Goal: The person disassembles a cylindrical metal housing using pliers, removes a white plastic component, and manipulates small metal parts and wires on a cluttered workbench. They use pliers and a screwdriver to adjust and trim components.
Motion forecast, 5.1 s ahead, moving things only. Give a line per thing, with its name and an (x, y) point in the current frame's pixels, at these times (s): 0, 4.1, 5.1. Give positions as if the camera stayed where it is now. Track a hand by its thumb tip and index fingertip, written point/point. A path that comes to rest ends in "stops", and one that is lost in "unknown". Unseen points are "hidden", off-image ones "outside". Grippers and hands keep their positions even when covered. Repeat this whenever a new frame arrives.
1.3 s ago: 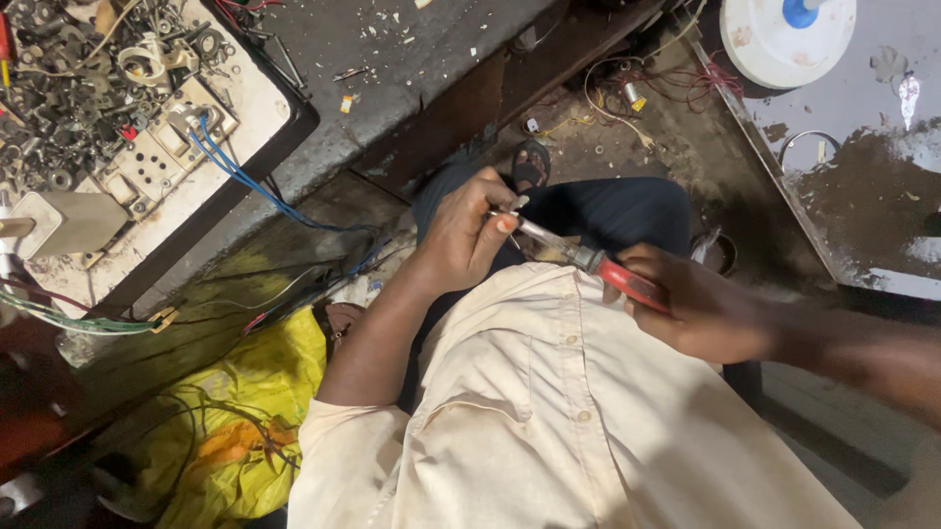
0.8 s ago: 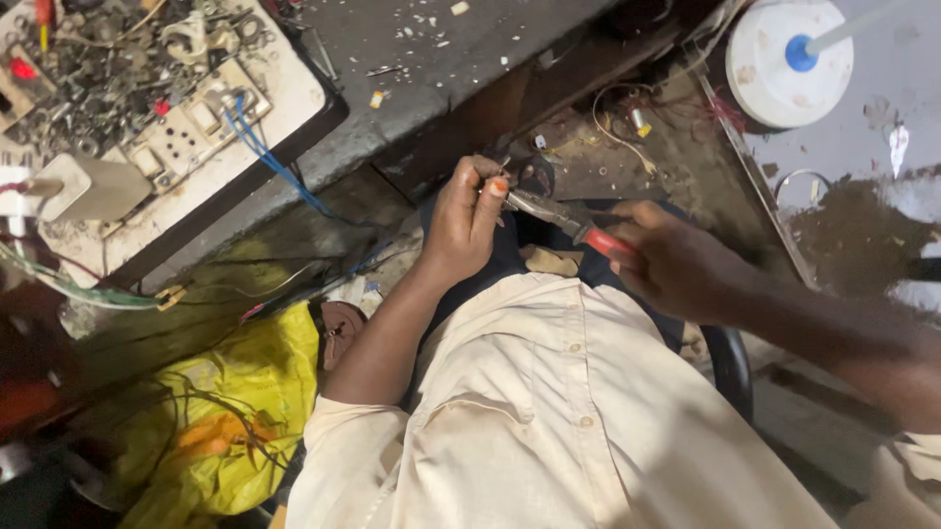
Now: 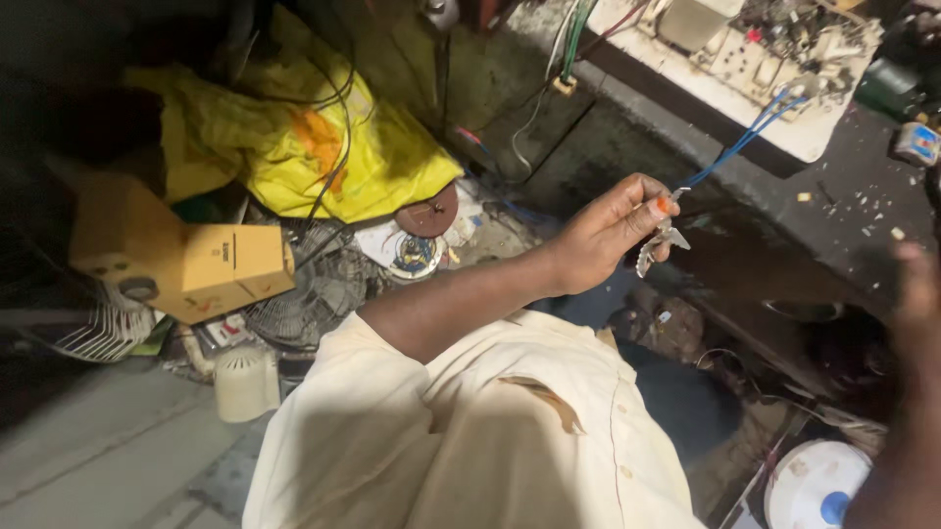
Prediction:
left hand: (656, 211)/(665, 219) outside (482, 86)/(495, 110)

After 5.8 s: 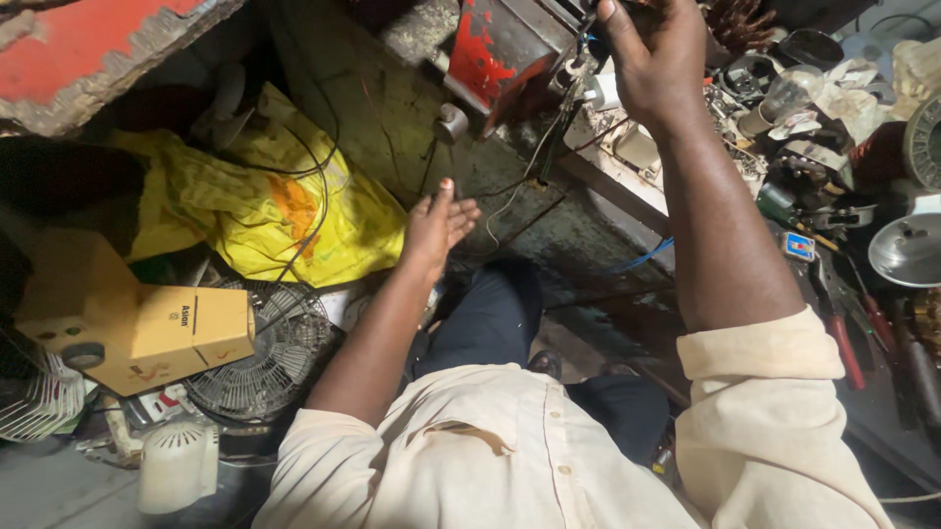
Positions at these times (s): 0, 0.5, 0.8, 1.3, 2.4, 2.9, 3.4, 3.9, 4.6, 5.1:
steel vise handle: (434, 159) (420, 75) (511, 141) (466, 155) (403, 112) (435, 125) (472, 140) (492, 137) (462, 112) (461, 158)
left hand: (444, 182)/(451, 192) (382, 31)/(363, 27) (559, 178)/(557, 148) (492, 203)/(465, 178) (348, 98)/(355, 98) (567, 97)/(543, 30) (547, 235)/(554, 200) (517, 206)/(529, 174) (466, 94)/(425, 60) (476, 103)/(457, 95)
right hand: (605, 5)/outside (600, 1)/outside outside (604, 3)/(614, 4) (602, 9)/(610, 23) unknown

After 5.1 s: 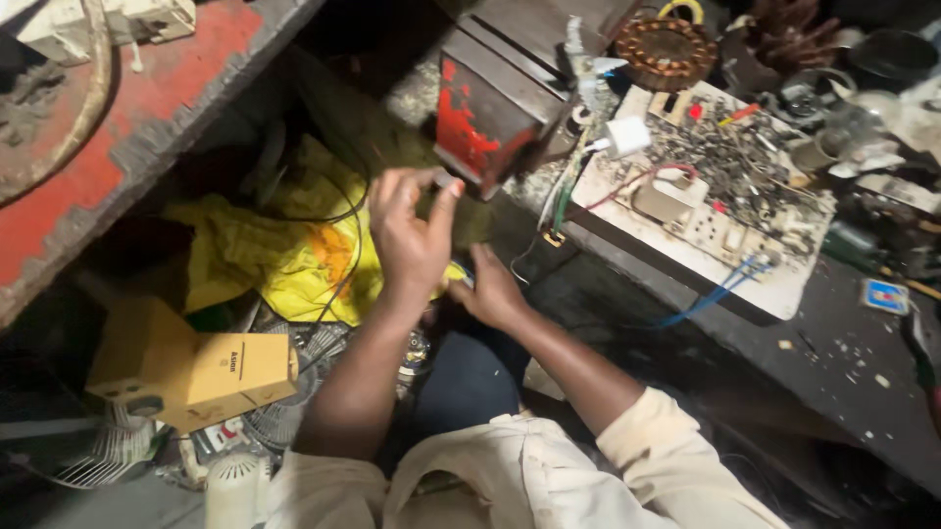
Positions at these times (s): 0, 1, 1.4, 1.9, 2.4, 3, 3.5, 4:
steel vise handle: (457, 228) hidden hidden hidden (510, 242) (517, 203) (538, 211) (556, 213)
left hand: (457, 185)/(439, 179) (410, 151)/(384, 127) (423, 150)/(420, 105) (464, 159)/(456, 161) (586, 336)/(553, 247) (480, 188)/(450, 169) (471, 185)/(475, 172) (509, 181)/(501, 165)
right hand: (449, 285)/(462, 244) (410, 139)/(395, 112) (416, 113)/(405, 140) (436, 145)/(421, 144) (555, 275)/(540, 268) (537, 229)/(558, 228) (561, 246)/(592, 239) (572, 245)/(599, 248)

